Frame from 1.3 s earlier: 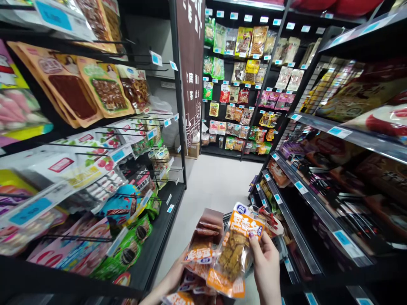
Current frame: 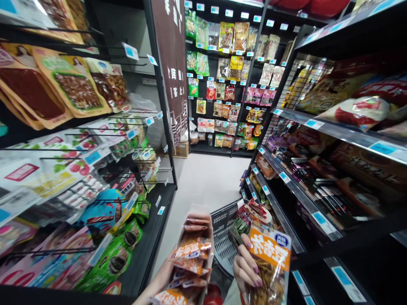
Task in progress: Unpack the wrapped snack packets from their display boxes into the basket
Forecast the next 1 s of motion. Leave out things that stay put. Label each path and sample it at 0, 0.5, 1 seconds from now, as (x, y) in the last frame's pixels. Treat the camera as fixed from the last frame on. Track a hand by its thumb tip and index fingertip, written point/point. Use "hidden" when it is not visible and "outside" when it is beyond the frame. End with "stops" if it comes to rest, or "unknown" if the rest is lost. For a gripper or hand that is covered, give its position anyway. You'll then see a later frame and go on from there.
orange and clear snack packet: (268, 268) (273, 277) (275, 277)
right hand: (257, 247)/(252, 250) (274, 264)/(260, 249) (270, 249)/(258, 249)

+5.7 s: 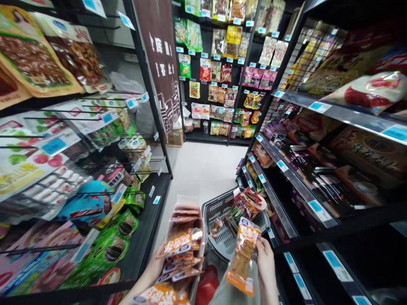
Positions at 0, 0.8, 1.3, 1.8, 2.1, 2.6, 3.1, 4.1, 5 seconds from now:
orange and clear snack packet: hidden hidden (187, 230) (229, 242) (231, 246) (262, 252) (277, 262) (249, 257) (212, 228)
right hand: (256, 238)/(254, 241) (214, 232)/(212, 228) (202, 228)/(195, 227) (241, 234)/(240, 235) (244, 240)/(242, 239) (258, 246)/(249, 254) (278, 264)/(259, 268) (256, 251)/(252, 252) (221, 237)/(220, 234)

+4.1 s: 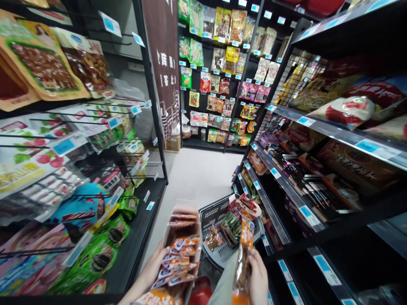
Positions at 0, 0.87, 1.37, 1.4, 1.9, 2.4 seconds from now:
orange and clear snack packet: (244, 258) (208, 233) hidden hidden hidden hidden
orange and clear snack packet: hidden hidden (186, 234) (186, 234) (221, 249) (223, 255)
right hand: (250, 252)/(246, 254) (217, 240)/(216, 238) (200, 237)/(196, 237) (201, 235)/(197, 234) (237, 228)/(238, 228) (238, 231)/(240, 236)

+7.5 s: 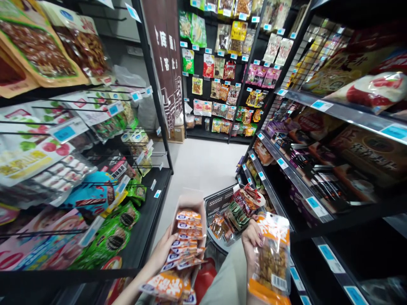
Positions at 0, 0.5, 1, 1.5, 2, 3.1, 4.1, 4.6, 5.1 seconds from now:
orange and clear snack packet: (271, 257) (244, 230) hidden hidden hidden hidden hidden hidden hidden
orange and clear snack packet: (189, 216) (189, 216) (189, 216) (197, 209) (233, 232) (278, 263) (278, 264) (265, 251) hidden
right hand: (264, 226)/(265, 225) (257, 221)/(257, 222) (213, 216)/(211, 210) (213, 204)/(207, 204) (250, 208)/(248, 206) (267, 232)/(268, 234) (265, 231)/(273, 234) (262, 230)/(258, 230) unknown

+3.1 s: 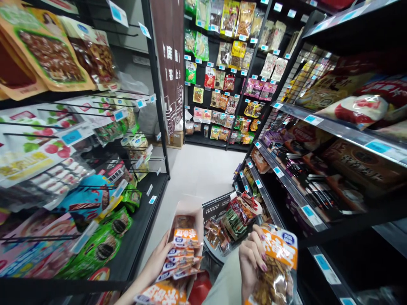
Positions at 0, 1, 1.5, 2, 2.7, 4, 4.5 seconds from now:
orange and clear snack packet: (275, 269) (275, 271) (262, 259) hidden hidden hidden hidden
bunch of orange snack packets: hidden hidden hidden hidden (186, 236) (276, 269) hidden
right hand: (264, 239)/(265, 241) (262, 238)/(270, 241) (259, 237)/(255, 237) unknown

